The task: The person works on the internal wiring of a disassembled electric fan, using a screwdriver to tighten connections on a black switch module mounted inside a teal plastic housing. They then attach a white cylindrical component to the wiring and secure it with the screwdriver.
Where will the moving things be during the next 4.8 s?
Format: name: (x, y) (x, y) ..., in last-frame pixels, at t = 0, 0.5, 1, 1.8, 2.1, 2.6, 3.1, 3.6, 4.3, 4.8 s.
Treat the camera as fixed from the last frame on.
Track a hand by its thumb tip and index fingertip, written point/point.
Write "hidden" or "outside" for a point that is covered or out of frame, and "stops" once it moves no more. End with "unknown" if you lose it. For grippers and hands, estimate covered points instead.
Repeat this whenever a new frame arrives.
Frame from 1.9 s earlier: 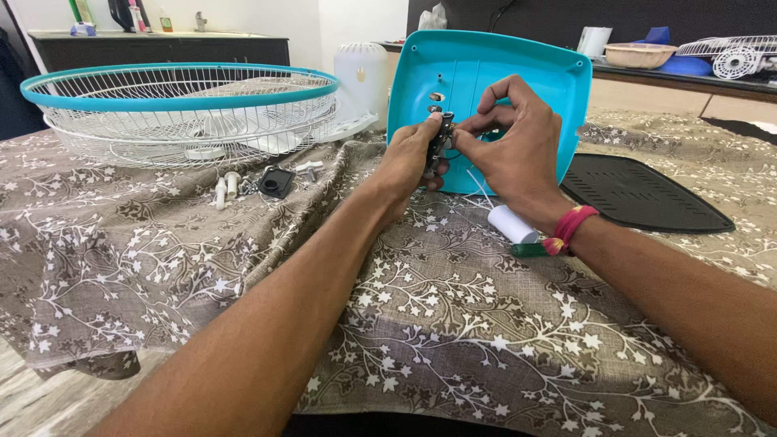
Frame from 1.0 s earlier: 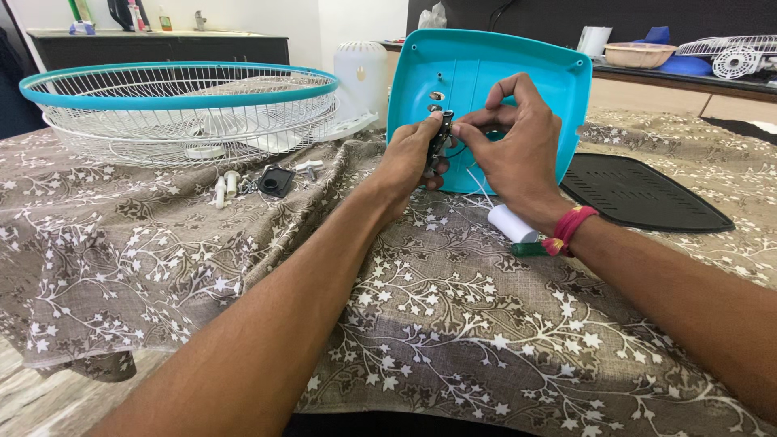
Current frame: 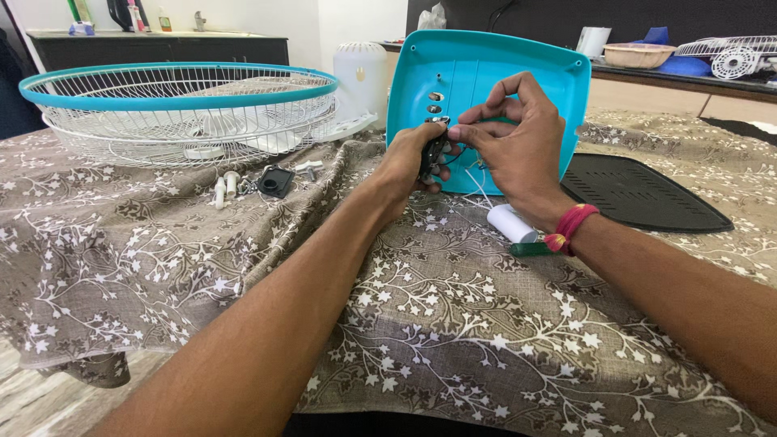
black switch module: (431, 152) (425, 162) (431, 135) (429, 149) (428, 150) (428, 150) (419, 137) (415, 136) (419, 125) (421, 128)
left hand: (440, 122)/(456, 149) (446, 127)/(443, 148) (460, 129)/(448, 154) (430, 118)/(439, 136) (428, 116)/(443, 137) (431, 115)/(443, 138) (413, 111)/(431, 122) (409, 106)/(426, 121) (419, 123)/(426, 125) (423, 122)/(429, 124)
right hand: (456, 123)/(489, 104) (457, 129)/(474, 109) (472, 129)/(473, 109) (455, 127)/(451, 137) (456, 129)/(453, 144) (451, 131)/(454, 138) (492, 97)/(478, 103) (502, 148)/(479, 141) (459, 134)/(454, 128) (474, 110)/(455, 119)

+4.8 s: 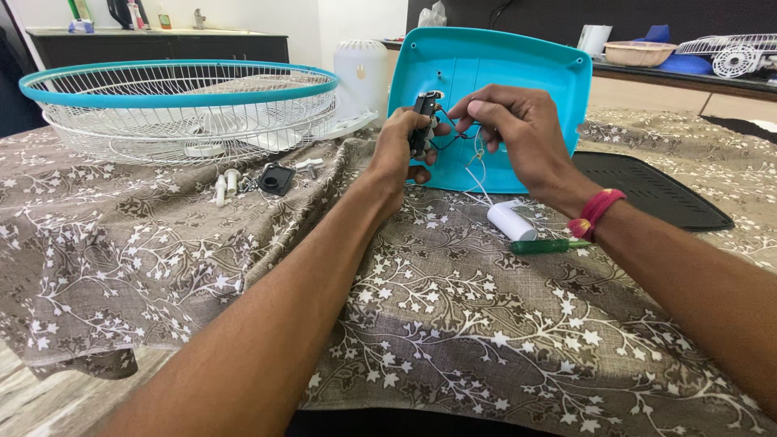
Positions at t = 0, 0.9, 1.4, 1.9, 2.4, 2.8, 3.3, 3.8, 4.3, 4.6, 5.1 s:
right hand: (475, 106)/(456, 116) (494, 96)/(478, 118) (483, 99)/(468, 114) (478, 91)/(461, 103) (494, 98)/(468, 113) (502, 90)/(475, 112) (485, 76)/(460, 94) (482, 97)/(478, 101) (451, 129)/(450, 120) stops

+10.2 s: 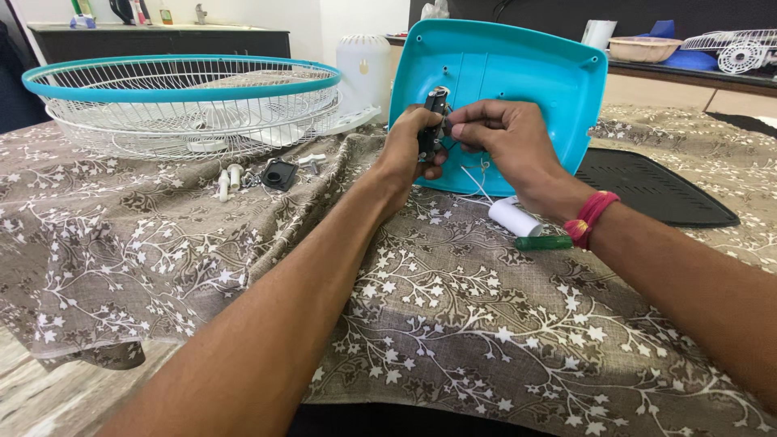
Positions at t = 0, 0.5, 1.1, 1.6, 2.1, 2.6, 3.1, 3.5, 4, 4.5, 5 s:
right hand: (459, 128)/(450, 119) (459, 130)/(450, 124) (461, 128)/(450, 121) (453, 129)/(452, 121) (458, 120)/(462, 117) (456, 126)/(460, 114) (454, 132)/(452, 118) (456, 128)/(457, 121) (461, 124)/(466, 119) (458, 126)/(458, 127) (455, 118)/(451, 127)

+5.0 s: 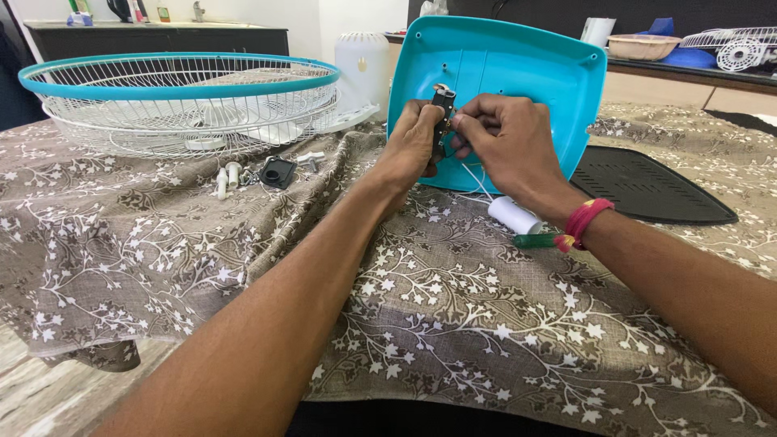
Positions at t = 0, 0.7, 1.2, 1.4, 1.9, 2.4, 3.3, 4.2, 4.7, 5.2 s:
black switch module: (442, 120) (451, 120) (441, 118) (441, 116) (442, 118) (443, 117) (447, 109) (496, 77) (492, 98) (476, 114)
teal plastic fan base housing: (494, 100) (494, 100) (494, 100) (494, 100) (494, 100) (494, 100) (494, 100) (497, 102) (521, 110) (528, 109)
white cylindrical capacitor: (514, 216) (514, 216) (514, 216) (514, 216) (514, 216) (514, 216) (514, 216) (514, 216) (540, 230) (549, 233)
green-handled screwdriver: (538, 240) (538, 240) (538, 240) (538, 240) (538, 240) (538, 240) (538, 240) (538, 240) (569, 256) (587, 264)
left hand: (438, 108)/(443, 119) (450, 112)/(450, 109) (439, 105)/(438, 108) (439, 105)/(437, 108) (439, 105)/(438, 106) (439, 104)/(440, 105) (452, 111)/(444, 86) (391, 114)/(377, 126) (427, 120)/(413, 136) (449, 107)/(420, 80)
right hand: (455, 115)/(451, 125) (473, 117)/(463, 133) (469, 118)/(460, 114) (465, 115)/(460, 112) (463, 119)/(460, 120) (455, 117)/(453, 126) (456, 113)/(470, 99) (518, 71)/(514, 65) (511, 87)/(509, 75) (488, 96)/(490, 78)

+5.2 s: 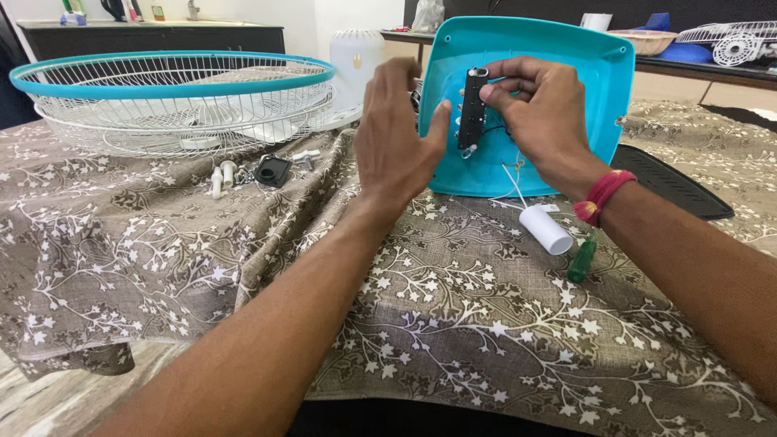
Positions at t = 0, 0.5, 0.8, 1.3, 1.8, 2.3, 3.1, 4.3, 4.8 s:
black switch module: (472, 112) (468, 124) (467, 129) (471, 109) (474, 109) (474, 107) (472, 108) stops
left hand: (444, 104)/(415, 77) (472, 87)/(449, 82) (469, 75)/(447, 87) (451, 80)/(403, 54) (461, 112)/(457, 106) (465, 125)/(456, 118) (466, 140)/(456, 116) (468, 142)/(454, 117) (465, 145)/(457, 125)
right hand: (484, 93)/(486, 75) (480, 100)/(510, 54) (471, 102)/(507, 60) (486, 92)/(523, 60) (489, 92)/(507, 63) (491, 94)/(493, 71) (485, 94)/(490, 73) (483, 98)/(490, 79) (480, 98)/(487, 79)

